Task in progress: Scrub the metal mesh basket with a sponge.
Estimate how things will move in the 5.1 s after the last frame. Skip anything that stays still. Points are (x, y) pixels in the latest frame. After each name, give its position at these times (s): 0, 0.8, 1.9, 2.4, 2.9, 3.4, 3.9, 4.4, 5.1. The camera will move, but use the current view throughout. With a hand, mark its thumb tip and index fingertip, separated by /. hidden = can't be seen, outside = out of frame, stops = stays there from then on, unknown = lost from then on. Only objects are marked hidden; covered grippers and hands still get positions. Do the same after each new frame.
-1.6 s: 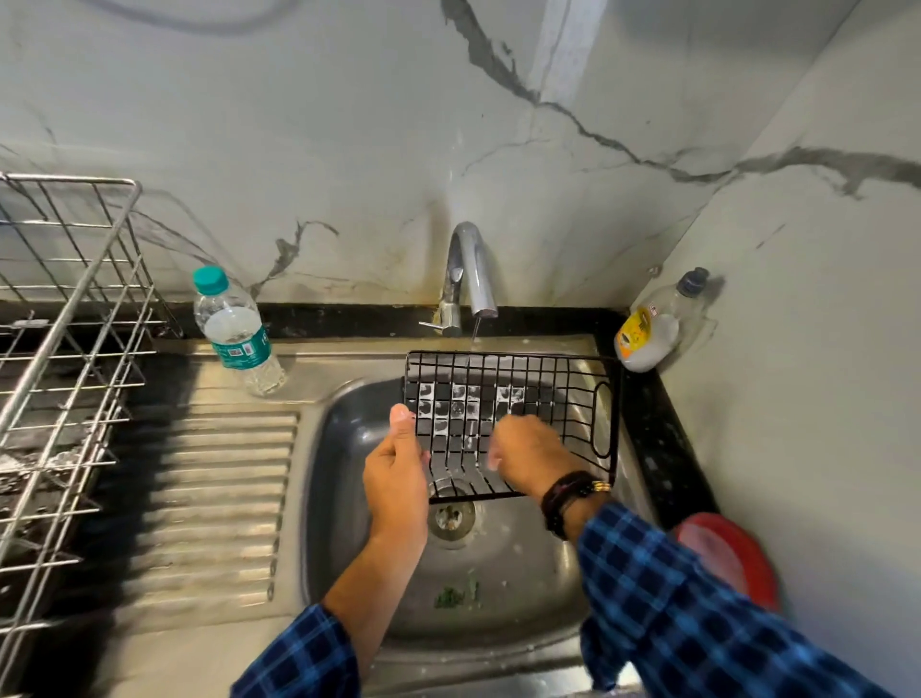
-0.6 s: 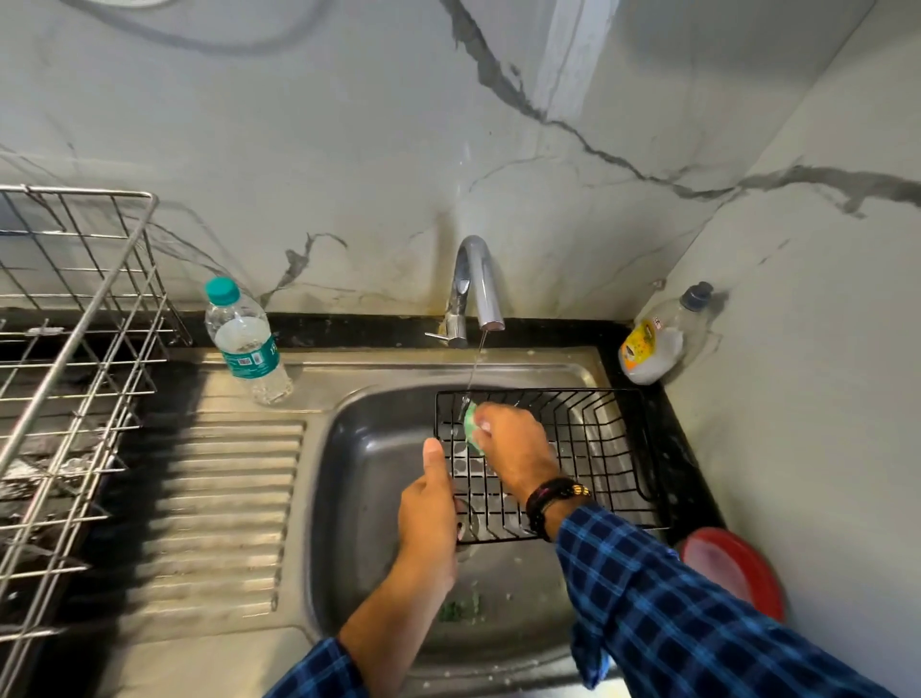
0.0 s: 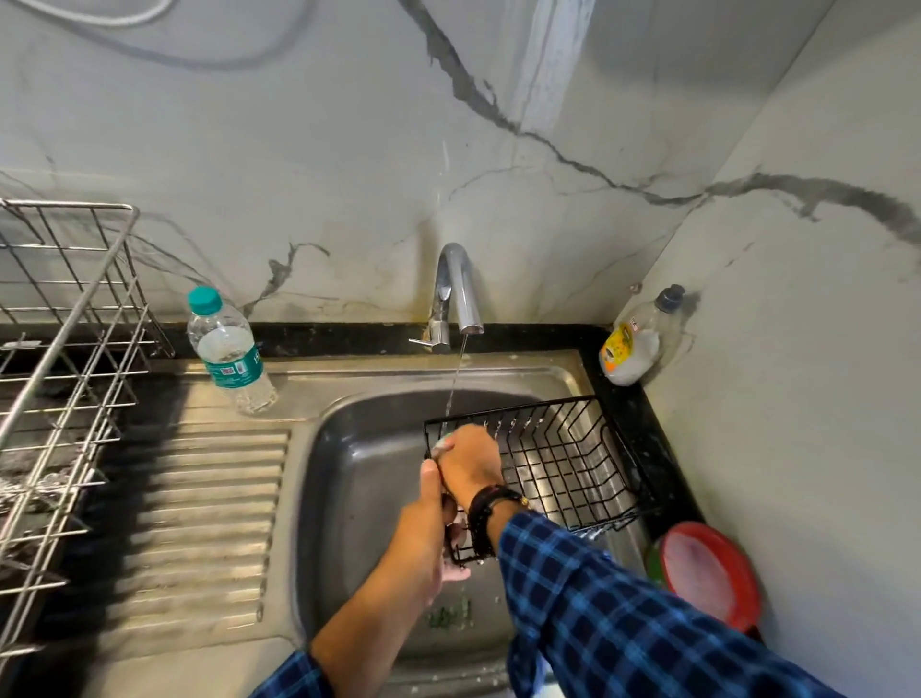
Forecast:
black wire mesh basket: (535, 475) (488, 461) (461, 450) (466, 449) (471, 441) (476, 441) (468, 443) (478, 444) (524, 474)
small green sponge: (443, 443) (509, 430) hidden hidden hidden hidden (467, 491) (482, 490) (424, 452)
left hand: (427, 460)/(466, 494) (394, 446)/(419, 502) (400, 413)/(412, 463) (404, 415)/(411, 474) (410, 430)/(422, 480) (400, 434)/(423, 447) (362, 454)/(365, 427) (362, 445)/(390, 436) (412, 475)/(450, 477)
right hand: (445, 447)/(439, 450) (521, 426)/(522, 423) (519, 494)/(508, 494) (517, 485)/(502, 487) (446, 491)/(440, 500) (472, 485)/(461, 496) (484, 473)/(475, 482) (498, 483)/(491, 478) (425, 467)/(432, 449)

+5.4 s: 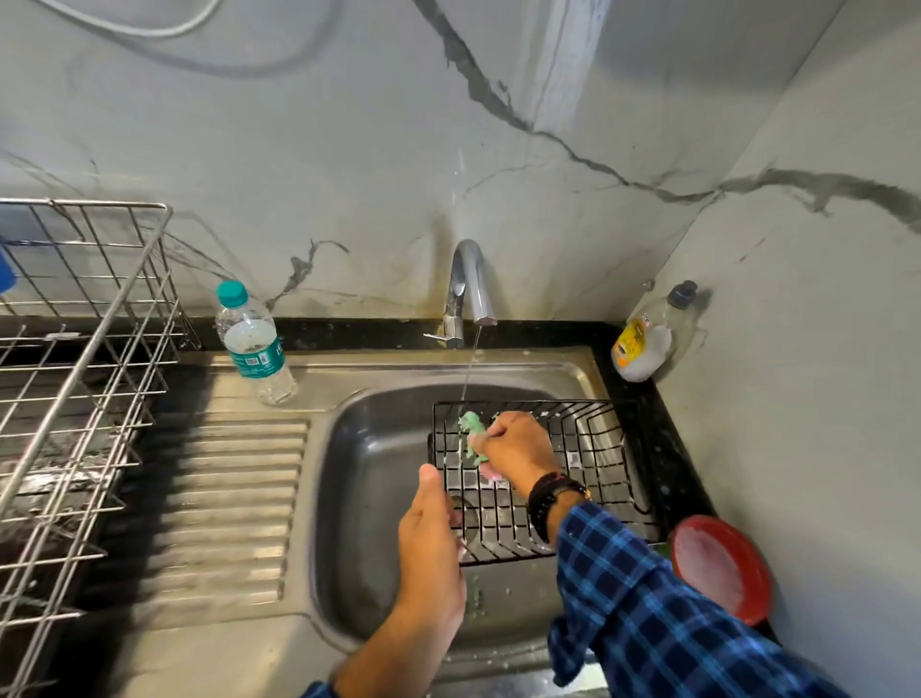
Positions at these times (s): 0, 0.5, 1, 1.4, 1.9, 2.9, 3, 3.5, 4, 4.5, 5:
black wire mesh basket: (544, 478) (530, 461) (531, 463) (533, 456) (504, 449) (511, 442) (506, 447) (499, 435) (510, 446) (486, 438) (505, 427)
small green sponge: (472, 430) (517, 400) (488, 403) (553, 402) (534, 407) (501, 427) (501, 444) (523, 462) (543, 480) (530, 486) hidden
left hand: (429, 462)/(462, 474) (429, 450)/(460, 461) (432, 437)/(433, 454) (436, 440)/(456, 451) (394, 438)/(410, 438) (417, 415)/(428, 458) (408, 424)/(431, 431) (416, 415)/(439, 436) (440, 429)/(440, 455) (401, 428)/(425, 440) (410, 426)/(408, 395)
right hand: (470, 439)/(481, 443) (503, 409)/(512, 400) (503, 411)/(507, 401) (546, 401)/(548, 401) (553, 414)/(552, 420) (497, 427)/(494, 422) (501, 444)/(494, 441) (541, 458)/(521, 451) (543, 462)/(539, 465) (532, 474)/(523, 481) (427, 482)/(420, 481)

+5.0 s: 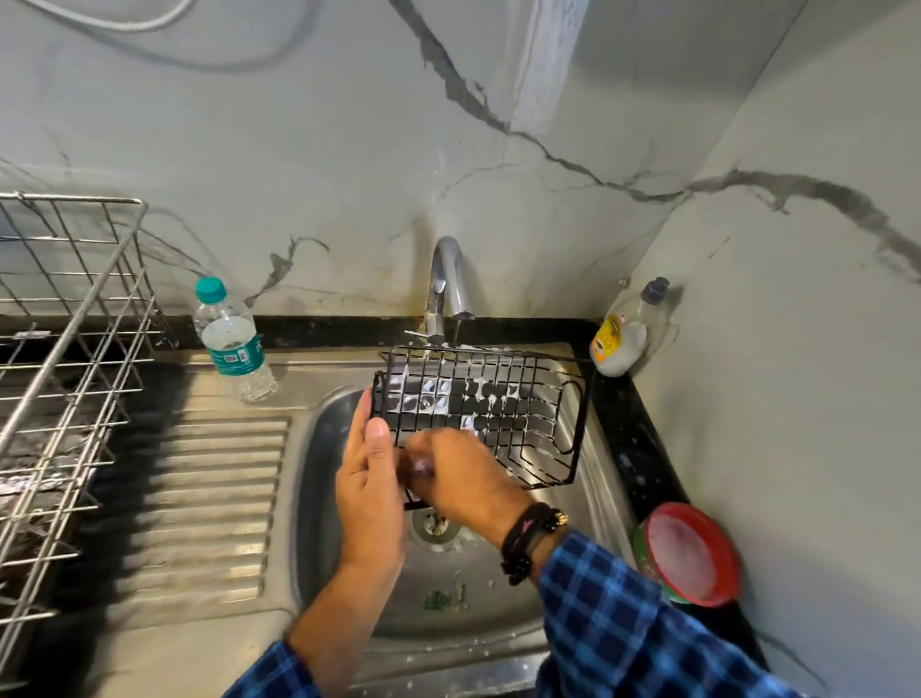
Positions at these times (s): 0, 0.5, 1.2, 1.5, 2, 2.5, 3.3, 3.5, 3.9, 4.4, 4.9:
black wire mesh basket: (482, 417) (491, 421) (472, 447) (480, 450) (493, 488) (507, 494) (503, 469) (512, 481) (498, 463) (529, 456) (506, 435)
small green sponge: hidden hidden (582, 440) (575, 403) (500, 445) (598, 401) (549, 452) (539, 462) hidden hidden hidden
left hand: (388, 417)/(386, 388) (389, 416)/(392, 393) (355, 458)/(376, 498) (385, 474)/(384, 486) (485, 457)/(470, 417) (457, 428)/(448, 442) (435, 432)/(440, 432) (456, 443)/(458, 447) (417, 440)/(426, 432) (423, 441)/(439, 440) (398, 427)/(420, 441)
right hand: (407, 474)/(400, 473) (441, 475)/(430, 475) (583, 423)/(566, 432) (558, 396)/(559, 380) (500, 437)/(478, 431) (577, 403)/(576, 397) (514, 505)/(510, 506) (558, 459)/(545, 452) (523, 502)/(512, 499) (452, 487)/(443, 483) (416, 490)/(413, 500)

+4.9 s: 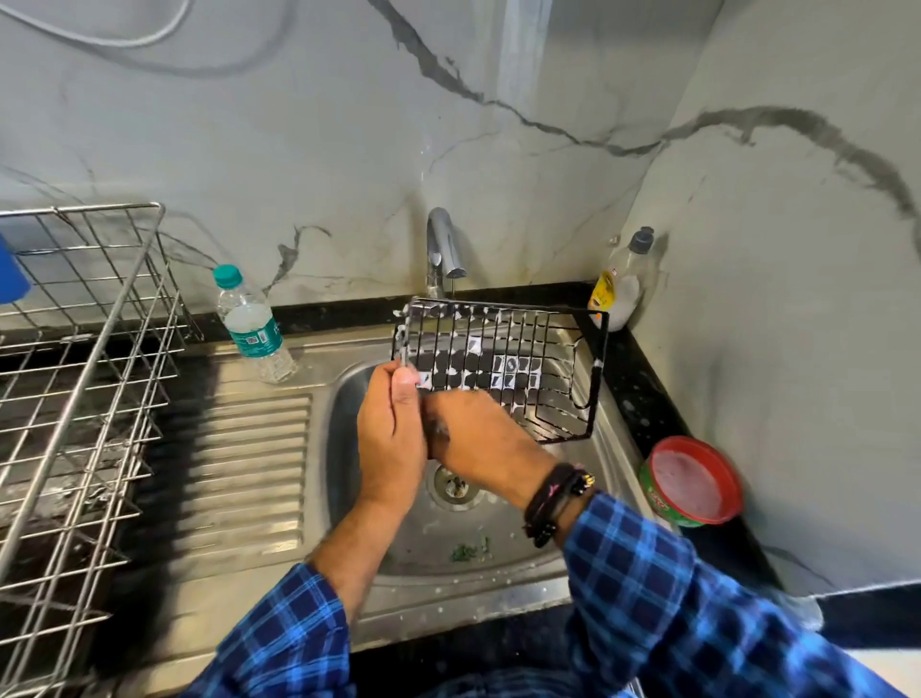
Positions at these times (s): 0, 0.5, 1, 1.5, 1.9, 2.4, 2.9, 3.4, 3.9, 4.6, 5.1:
black wire mesh basket: (501, 368) (475, 395) (475, 395) (487, 402) (474, 413) (461, 387) (453, 395) (461, 406) (472, 405) (470, 368) (459, 365)
small green sponge: hidden (560, 335) hidden hidden hidden hidden (509, 328) (500, 336) (491, 344) (558, 338) (530, 355)
left hand: (403, 370)/(424, 380) (364, 382)/(400, 414) (384, 383)/(391, 433) (362, 341)/(390, 386) (422, 379)/(422, 408) (379, 378)/(403, 405) (389, 379)/(404, 416) (408, 361)/(407, 422) (396, 360)/(408, 408) (374, 359)/(392, 373) (371, 380)/(396, 393)
right hand: (426, 428)/(424, 437) (577, 321)/(558, 324) (528, 333)/(502, 340) (500, 336)/(521, 372) (474, 388)/(496, 411) (445, 397)/(431, 376) (510, 326)/(500, 322) (424, 371)/(401, 357) (514, 376)/(497, 361) (571, 359)/(560, 345) (550, 375)/(536, 360)

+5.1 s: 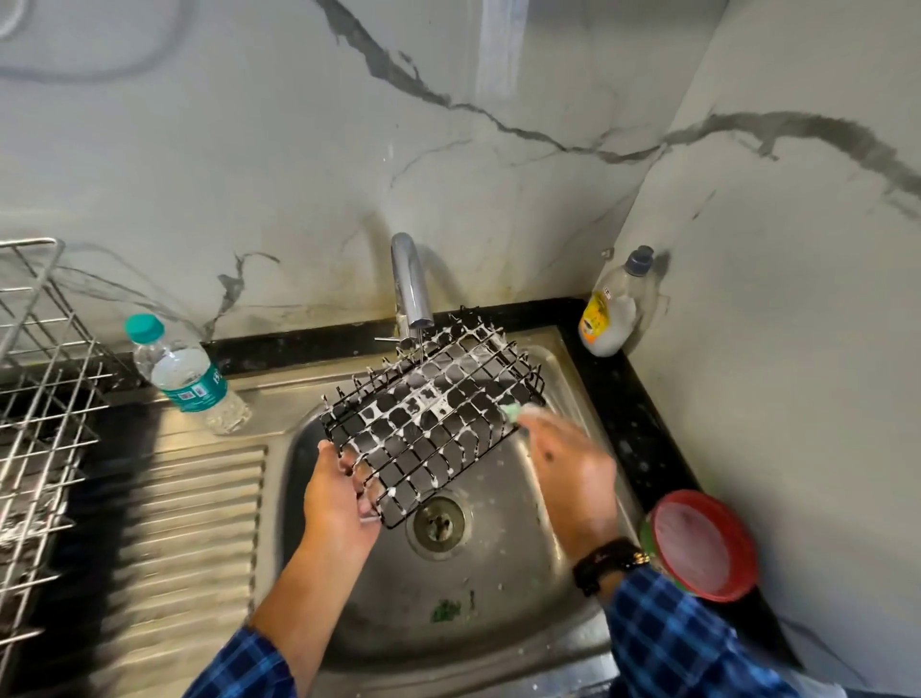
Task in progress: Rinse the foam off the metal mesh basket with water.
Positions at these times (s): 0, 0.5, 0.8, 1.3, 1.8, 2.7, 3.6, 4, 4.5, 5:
black wire mesh basket: (432, 417) (424, 413) (463, 392) (459, 402) (420, 427) (424, 440) (447, 398) (463, 389) (437, 414) (427, 418)
small green sponge: (512, 413) (691, 504) (683, 503) (669, 502) stops
left hand: (329, 441)/(357, 459) (323, 431)/(348, 453) (364, 389)/(380, 410) (358, 403)/(387, 414) (326, 422)/(340, 451) (347, 401)/(363, 435) (424, 373)/(409, 406) (364, 366)/(397, 383) (350, 393)/(382, 412) (367, 383)/(381, 420)
right hand: (537, 433)/(520, 415) (701, 517)/(701, 515) (633, 480)/(631, 455) (401, 410)/(400, 363) (435, 397)/(454, 355) (394, 397)/(397, 374) (442, 390)/(453, 398) (405, 416)/(403, 367) (373, 390)/(372, 369) (396, 377)/(405, 394)

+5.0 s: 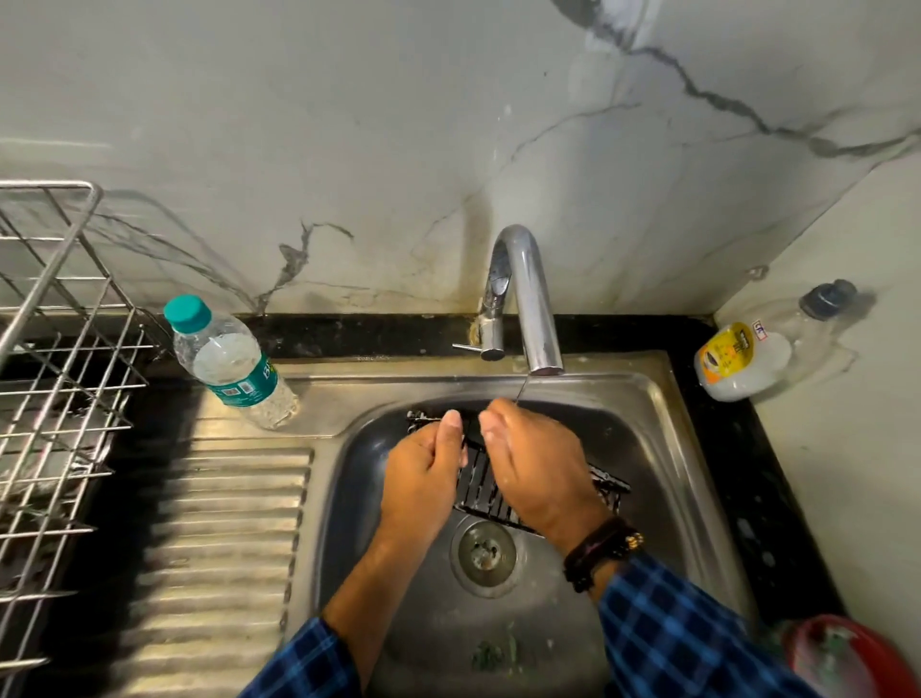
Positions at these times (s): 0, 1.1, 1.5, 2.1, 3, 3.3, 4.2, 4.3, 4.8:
black wire mesh basket: (518, 472) (522, 474) (516, 486) (508, 483) (508, 527) (528, 540) (491, 504) (499, 513) (490, 483)
left hand: (446, 411)/(459, 462) (521, 389)/(501, 416) (520, 408)/(516, 438) (517, 375)/(512, 417) (471, 384)/(510, 407) (455, 382)/(498, 397) (366, 401)/(412, 429) (367, 404)/(418, 426) (373, 403)/(420, 437)
right hand: (486, 415)/(492, 435) (538, 391)/(530, 385) (565, 408)/(586, 378) (601, 351)/(585, 366) (507, 459)/(508, 391) (522, 396)/(517, 371) (537, 413)/(528, 401) (532, 420)/(531, 411) (487, 411)/(492, 354)

